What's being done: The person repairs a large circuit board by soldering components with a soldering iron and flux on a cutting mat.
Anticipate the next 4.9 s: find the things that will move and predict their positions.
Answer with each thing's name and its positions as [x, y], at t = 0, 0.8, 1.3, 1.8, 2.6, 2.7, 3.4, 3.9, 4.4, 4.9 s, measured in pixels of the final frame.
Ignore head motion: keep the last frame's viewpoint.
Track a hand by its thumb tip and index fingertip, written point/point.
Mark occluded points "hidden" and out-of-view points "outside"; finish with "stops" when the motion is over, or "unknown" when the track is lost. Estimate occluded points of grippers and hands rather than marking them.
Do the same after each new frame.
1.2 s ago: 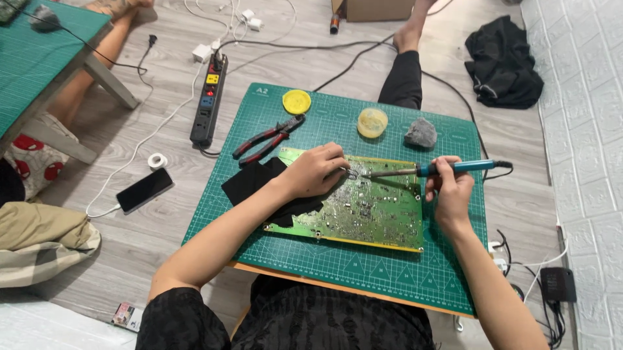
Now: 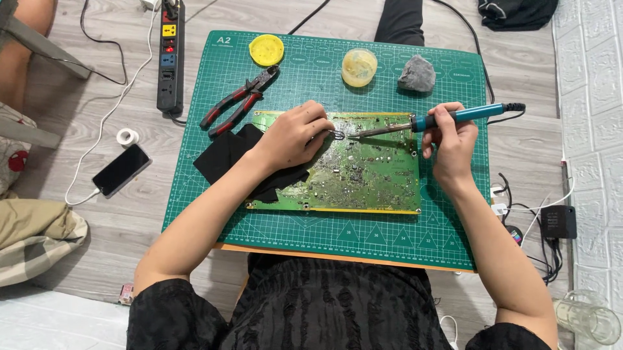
teal-handled soldering iron: [430, 122] [429, 121] [427, 122] [446, 114] [463, 106] [461, 110] [461, 107] [463, 105] [456, 110] [454, 111]
right hand: [440, 107]/[434, 115] [438, 108]/[431, 115] [439, 109]/[431, 114] [461, 101]/[449, 108] [481, 102]/[467, 103] [484, 102]/[466, 104] [483, 99]/[466, 102] [484, 99]/[468, 101] [479, 98]/[461, 103] [476, 98]/[458, 105]

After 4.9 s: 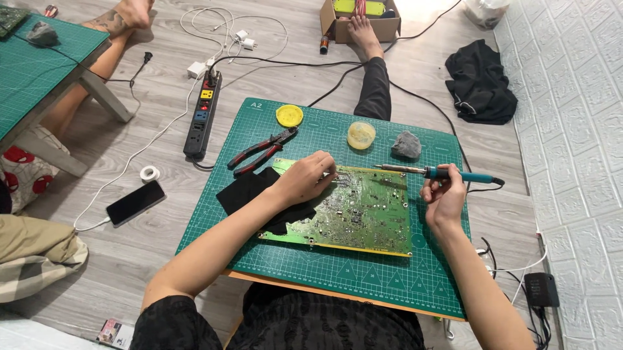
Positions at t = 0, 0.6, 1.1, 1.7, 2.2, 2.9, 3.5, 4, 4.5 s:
teal-handled soldering iron: [438, 174] [438, 174] [438, 174] [438, 173] [438, 173] [427, 176] [414, 180] [414, 181] [421, 179]
right hand: [455, 165]/[441, 169] [454, 165]/[441, 169] [456, 165]/[442, 169] [456, 164]/[442, 169] [456, 164]/[442, 168] [442, 167]/[430, 172] [425, 171]/[415, 176] [424, 170]/[414, 176] [432, 169]/[421, 176]

